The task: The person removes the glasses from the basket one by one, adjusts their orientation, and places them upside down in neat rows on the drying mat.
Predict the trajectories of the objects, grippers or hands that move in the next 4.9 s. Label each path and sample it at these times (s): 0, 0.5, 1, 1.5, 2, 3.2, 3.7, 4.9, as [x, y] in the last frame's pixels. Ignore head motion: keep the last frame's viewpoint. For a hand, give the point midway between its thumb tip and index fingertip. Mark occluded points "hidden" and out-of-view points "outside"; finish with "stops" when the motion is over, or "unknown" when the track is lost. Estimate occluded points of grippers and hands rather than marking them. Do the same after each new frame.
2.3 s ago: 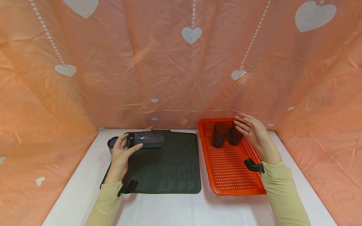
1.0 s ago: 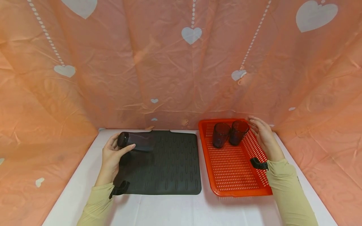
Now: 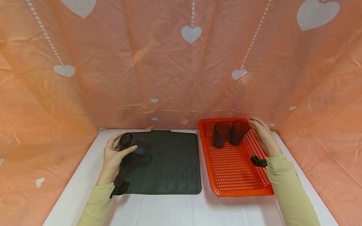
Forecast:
dark translucent drinking glass: [135, 146] [139, 149] [140, 150] stops
left hand: [128, 140] [133, 143] [135, 144] [135, 144] [135, 145] [135, 144] stops
right hand: [248, 117] [248, 118] [246, 119] [245, 119] [244, 120] [239, 125] stops

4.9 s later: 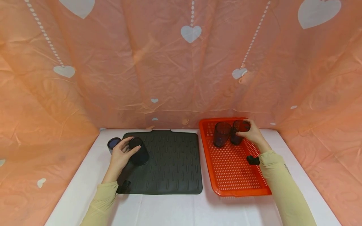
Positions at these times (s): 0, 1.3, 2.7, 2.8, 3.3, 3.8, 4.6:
dark translucent drinking glass: [240, 132] [243, 134] [242, 126] [241, 126] [232, 128] [220, 130] [213, 131]
right hand: [238, 126] [243, 126] [241, 120] [241, 119] [231, 120] [220, 120] [212, 124]

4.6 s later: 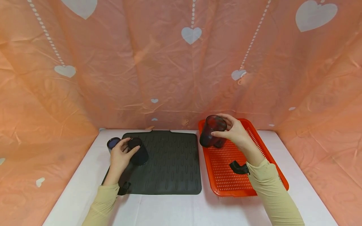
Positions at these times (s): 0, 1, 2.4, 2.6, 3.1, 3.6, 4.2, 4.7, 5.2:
dark translucent drinking glass: [212, 131] [204, 133] [192, 137] [191, 137] [187, 137] [183, 136] stops
left hand: [132, 142] [131, 141] [158, 144] [161, 144] [166, 144] [169, 144] [172, 142] stops
right hand: [211, 124] [204, 126] [193, 128] [192, 128] [189, 126] stops

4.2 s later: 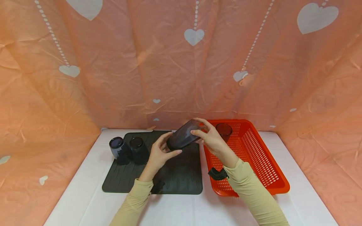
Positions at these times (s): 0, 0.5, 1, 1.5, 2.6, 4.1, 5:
dark translucent drinking glass: [183, 136] [184, 136] [184, 137] [183, 137] [181, 138] [170, 142] [165, 145]
left hand: [174, 142] [175, 141] [176, 142] [174, 141] [169, 140] [157, 141] [155, 142]
right hand: [190, 125] [191, 125] [191, 126] [192, 128] [193, 132] [213, 119] [227, 116]

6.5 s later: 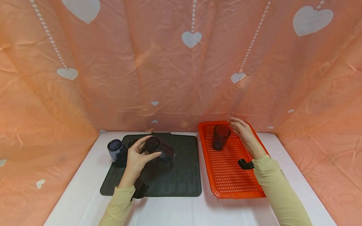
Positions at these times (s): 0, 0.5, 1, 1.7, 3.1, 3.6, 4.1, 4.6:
right hand: [228, 120] [228, 120] [228, 120] [227, 121] [221, 126] [220, 128] stops

